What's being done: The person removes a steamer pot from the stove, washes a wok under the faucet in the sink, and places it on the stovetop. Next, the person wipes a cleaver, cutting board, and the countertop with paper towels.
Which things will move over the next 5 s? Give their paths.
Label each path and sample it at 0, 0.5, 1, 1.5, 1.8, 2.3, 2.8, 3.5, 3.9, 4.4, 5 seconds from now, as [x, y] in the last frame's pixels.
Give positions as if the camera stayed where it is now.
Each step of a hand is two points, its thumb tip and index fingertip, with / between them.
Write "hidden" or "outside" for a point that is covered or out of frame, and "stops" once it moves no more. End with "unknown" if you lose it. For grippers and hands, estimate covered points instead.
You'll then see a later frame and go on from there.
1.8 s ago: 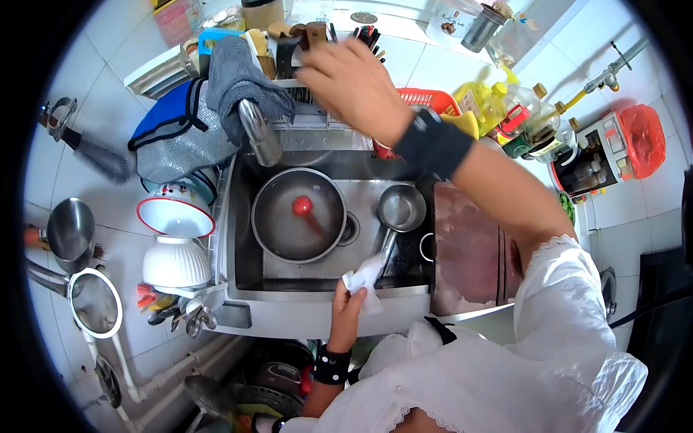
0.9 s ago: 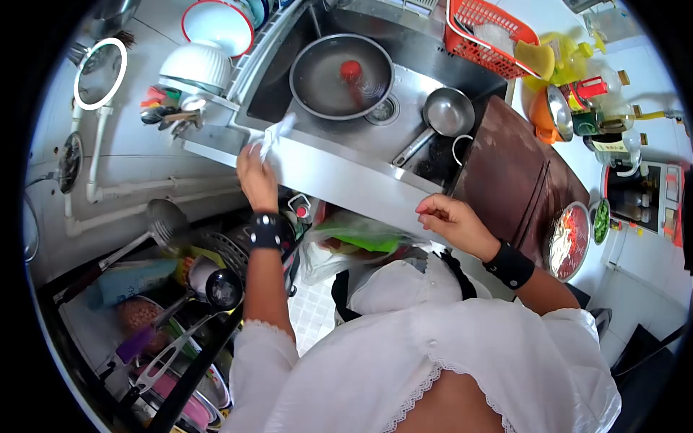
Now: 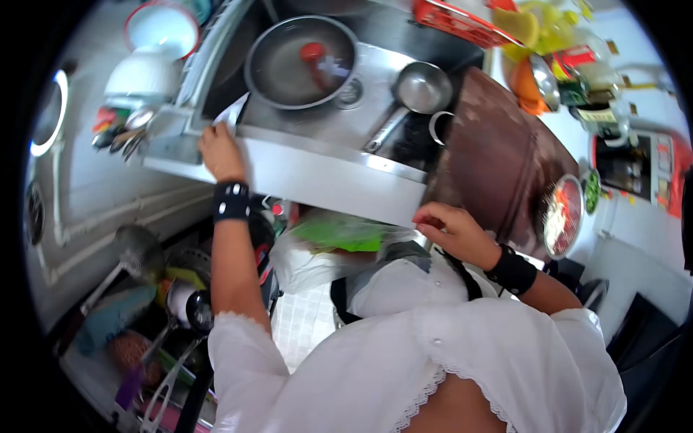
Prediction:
white paper towel: [230, 115] [429, 178] [511, 134] [533, 141] [498, 222] [500, 107] [503, 222] [574, 153] [544, 264] [578, 192] [520, 186]
steel colander of shredded vegetables: [562, 215] [562, 215] [562, 215] [562, 215] [562, 215] [562, 215] [562, 215] [577, 268] [571, 291] [568, 286] [566, 212]
pair of long dark chopsticks: [523, 184] [523, 184] [538, 183] [536, 192] [536, 191] [535, 181] stops
left hand: [228, 133]/[226, 127] [416, 215]/[422, 205] [492, 144]/[501, 136] [523, 152]/[531, 148] [480, 225]/[491, 224] [482, 118]/[490, 116] [481, 222]/[493, 223] [563, 156]/[566, 151] [537, 258]/[539, 261] [569, 195]/[571, 196] [505, 206]/[512, 199]
right hand: [423, 230]/[420, 222] [482, 260]/[481, 253] [516, 229]/[521, 219] [520, 234]/[526, 230] [521, 233]/[529, 225] [521, 221]/[536, 209] [540, 235]/[535, 229] [561, 295]/[558, 287] [553, 314]/[552, 305] [554, 314]/[552, 304] [562, 246]/[558, 239]

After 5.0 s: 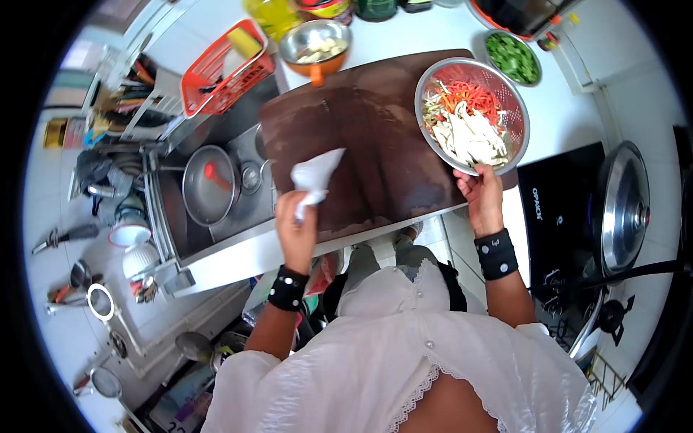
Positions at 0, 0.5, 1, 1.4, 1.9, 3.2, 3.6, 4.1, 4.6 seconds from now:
white paper towel: [315, 176] [282, 189] [285, 191] [287, 207] [285, 213] [557, 176] [573, 129] [594, 120] [570, 99]
steel colander of shredded vegetables: [472, 117] [453, 100] [445, 102] [441, 107] [448, 112] stops
dark brown cutting board: [377, 143] [387, 144] [375, 154] [374, 158] [381, 155] [406, 152] stops
pair of long dark chopsticks: [357, 157] [357, 157] [356, 162] [359, 164] [366, 170] [353, 159] stops
left hand: [310, 208]/[310, 197] [290, 210]/[281, 206] [295, 213]/[289, 208] [298, 227]/[291, 220] [292, 233]/[285, 226] [433, 235]/[440, 227] [397, 227]/[402, 221] [393, 244]/[397, 231] [398, 239]/[401, 231]
right hand: [480, 165]/[470, 161] [492, 157]/[506, 144] [504, 142]/[507, 133] [504, 147]/[507, 134] [518, 158]/[521, 147] [539, 178]/[552, 172] [560, 121]/[566, 124] [583, 109]/[585, 114] [558, 99]/[560, 96]

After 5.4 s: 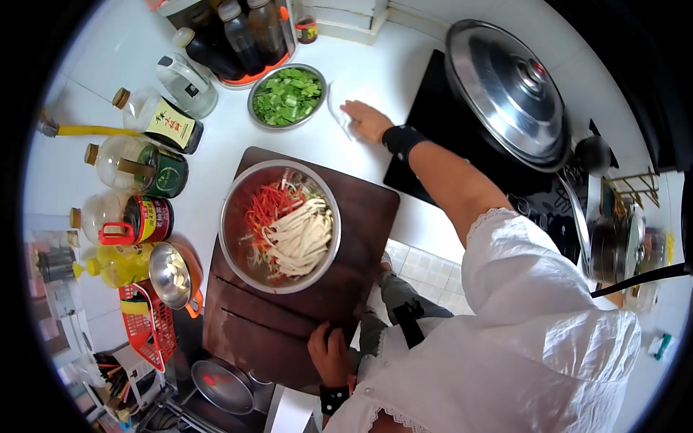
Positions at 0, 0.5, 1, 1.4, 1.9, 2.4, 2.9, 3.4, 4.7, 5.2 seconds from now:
white paper towel: [344, 106] [370, 161] [418, 173] [509, 239] [537, 262] [540, 271] [591, 296] [584, 282] [617, 311] [617, 311]
left hand: [341, 337]/[339, 330] [352, 347]/[345, 332] [354, 343]/[345, 324] [362, 340]/[351, 324] [358, 339]/[354, 326] [369, 345]/[357, 330] [431, 348]/[424, 338] [459, 336]/[461, 328] [565, 319]/[563, 316] [559, 345]/[557, 341]
right hand: [352, 122]/[342, 107] [378, 178]/[372, 176] [402, 198]/[406, 190] [500, 258]/[503, 250] [526, 272]/[534, 264] [525, 289]/[534, 277] [584, 301]/[588, 297] [576, 295]/[581, 287] [615, 311]/[616, 310] [615, 310]/[616, 309]

